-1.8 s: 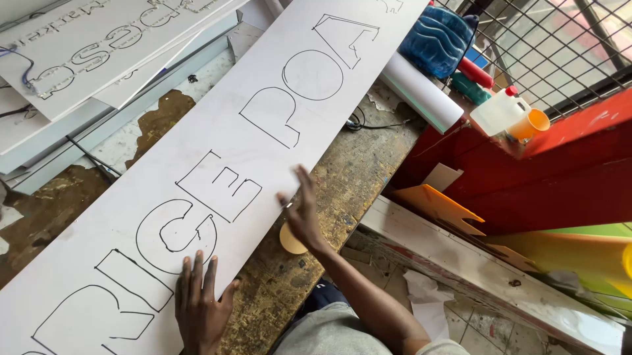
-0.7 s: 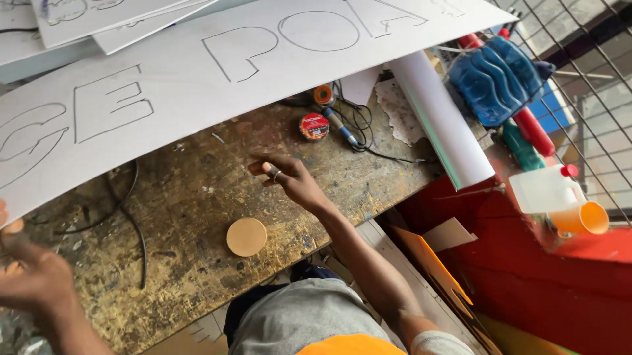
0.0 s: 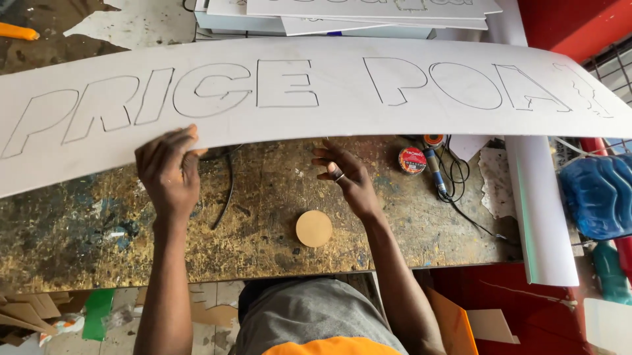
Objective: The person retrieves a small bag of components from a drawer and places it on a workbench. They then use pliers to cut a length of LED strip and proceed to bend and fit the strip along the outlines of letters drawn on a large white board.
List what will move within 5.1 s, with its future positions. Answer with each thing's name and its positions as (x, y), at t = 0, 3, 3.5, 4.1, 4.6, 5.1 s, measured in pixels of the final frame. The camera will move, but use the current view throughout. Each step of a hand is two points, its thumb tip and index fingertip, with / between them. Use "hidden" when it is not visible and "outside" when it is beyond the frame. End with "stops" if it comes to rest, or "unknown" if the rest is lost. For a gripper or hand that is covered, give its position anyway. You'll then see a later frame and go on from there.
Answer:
left hand: (199, 142)/(195, 138) outside outside outside outside outside
right hand: (327, 164)/(324, 141) outside outside outside outside outside

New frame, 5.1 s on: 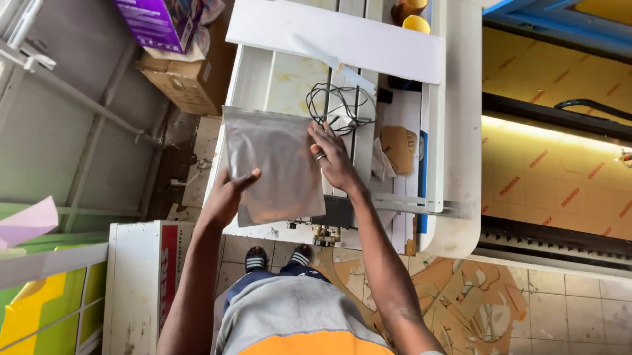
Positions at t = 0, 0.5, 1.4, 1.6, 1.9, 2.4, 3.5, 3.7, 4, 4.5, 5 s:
silver foil bag: (274, 168) (290, 178) (308, 206) (343, 228) (390, 307) outside outside outside outside outside outside
left hand: (268, 167)/(256, 168) (275, 177)/(270, 171) (297, 179)/(294, 173) (333, 196)/(337, 169) outside outside outside outside outside outside outside
right hand: (310, 146)/(306, 129) (332, 163)/(327, 158) (350, 217)/(341, 218) (370, 263)/(362, 259) outside outside outside outside outside outside outside

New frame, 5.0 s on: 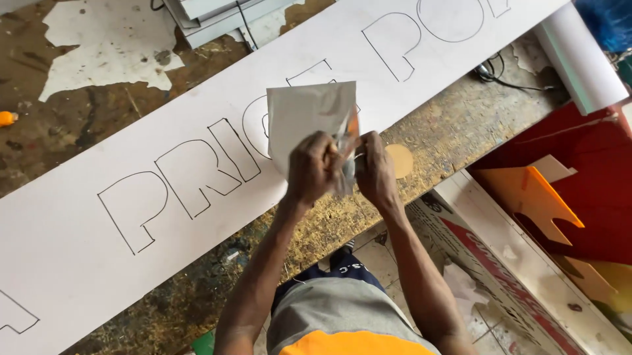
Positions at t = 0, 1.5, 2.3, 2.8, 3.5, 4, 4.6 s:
silver foil bag: (308, 123) (297, 171) (263, 165) stops
blue and white LED strip reel: hidden (341, 152) (320, 93) stops
round wooden disc: (399, 161) hidden (386, 161) (503, 89) (610, 10) (605, 28) (599, 33)
left hand: (328, 150)/(328, 148) (287, 119)/(276, 111) (388, 168)/(383, 145) (514, 80)/(502, 77) outside outside outside
right hand: (369, 146)/(366, 145) (401, 177)/(400, 156) (396, 163)/(397, 136) (520, 82)/(511, 69) (631, 9)/outside (631, 19)/(629, 15) (626, 26)/(630, 14)

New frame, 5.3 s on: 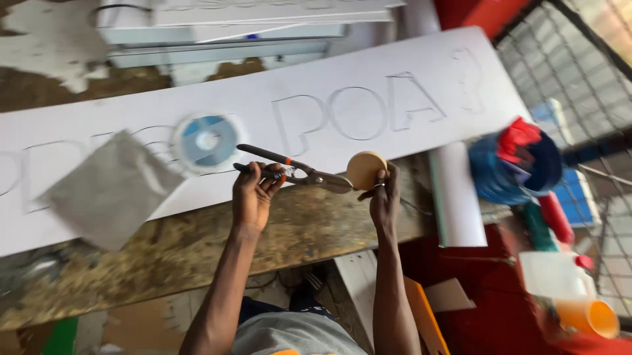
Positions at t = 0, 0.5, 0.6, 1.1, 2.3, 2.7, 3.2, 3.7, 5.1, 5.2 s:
blue and white LED strip reel: (207, 141) (207, 141) (207, 141) (207, 141) (207, 141) (223, 135) outside outside outside outside
round wooden disc: (366, 171) (233, 212) (241, 211) (309, 202) (309, 202) (309, 202) (309, 202) hidden hidden hidden
snips with black and orange handles: (294, 172) (122, 210) (95, 210) (82, 225) (135, 159) (185, 149) (15, 137) outside outside outside
left hand: (253, 163)/(263, 165) (75, 211)/(91, 209) (49, 213)/(66, 210) (36, 239)/(43, 241) (61, 148)/(71, 143) (201, 130)/(199, 126) outside outside outside outside
right hand: (385, 170)/(380, 161) (240, 213)/(238, 207) (250, 216)/(250, 209) (201, 236)/(197, 222) (144, 169)/(143, 162) (194, 166)/(193, 151) (38, 137)/(28, 138) outside outside outside

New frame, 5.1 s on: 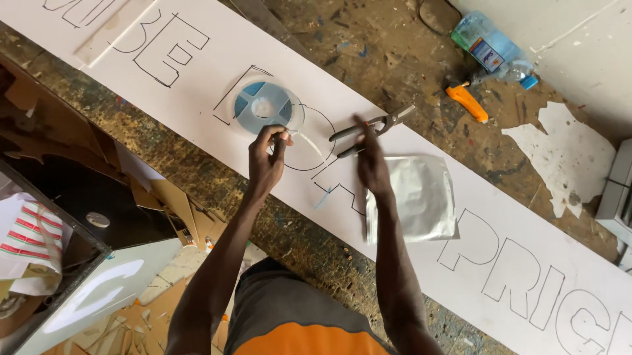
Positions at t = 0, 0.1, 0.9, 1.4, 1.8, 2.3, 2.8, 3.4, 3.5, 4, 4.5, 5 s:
left hand: (284, 134)/(286, 133) (278, 126)/(281, 124) (291, 154)/(290, 142) (282, 154)/(286, 150) (276, 152)/(282, 152) (281, 156)/(292, 153) (274, 155)/(288, 149) (274, 143)/(281, 138) (276, 141)/(283, 135) (271, 129)/(277, 123) (285, 141)/(293, 136) (294, 173)/(305, 161)
right hand: (360, 144)/(354, 117) (326, 162)/(312, 138) (301, 133)/(288, 114) (281, 151)/(276, 120) (278, 159)/(272, 130) (287, 159)/(282, 134) (285, 156)/(283, 144) (277, 145)/(279, 134) (280, 140)/(281, 127) (287, 136)/(278, 128) (307, 149)/(299, 138) (321, 150)/(312, 150)

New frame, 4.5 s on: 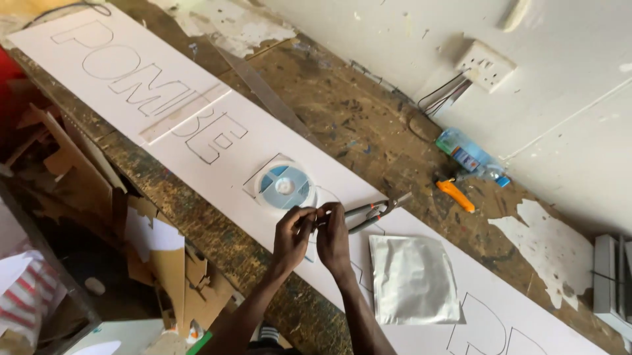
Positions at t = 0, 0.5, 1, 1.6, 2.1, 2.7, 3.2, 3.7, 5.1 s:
blue and white LED strip reel: (284, 185) (284, 185) (284, 185) (284, 185) (284, 185) (284, 185) (284, 185) (284, 185) (366, 206)
left hand: (312, 214)/(319, 209) (317, 243)/(326, 232) (294, 240)/(302, 237) (314, 209)/(313, 198) (309, 206)/(311, 198) (282, 199)/(286, 187) (229, 156)/(222, 147) (235, 161)/(228, 153) (230, 193)/(228, 189)
right hand: (327, 223)/(322, 212) (341, 223)/(333, 223) (355, 208)/(348, 209) (319, 209)/(314, 204) (307, 214)/(311, 208) (327, 216)/(315, 215) (407, 189)/(404, 193) (428, 163)/(420, 167) (346, 224)/(343, 200)

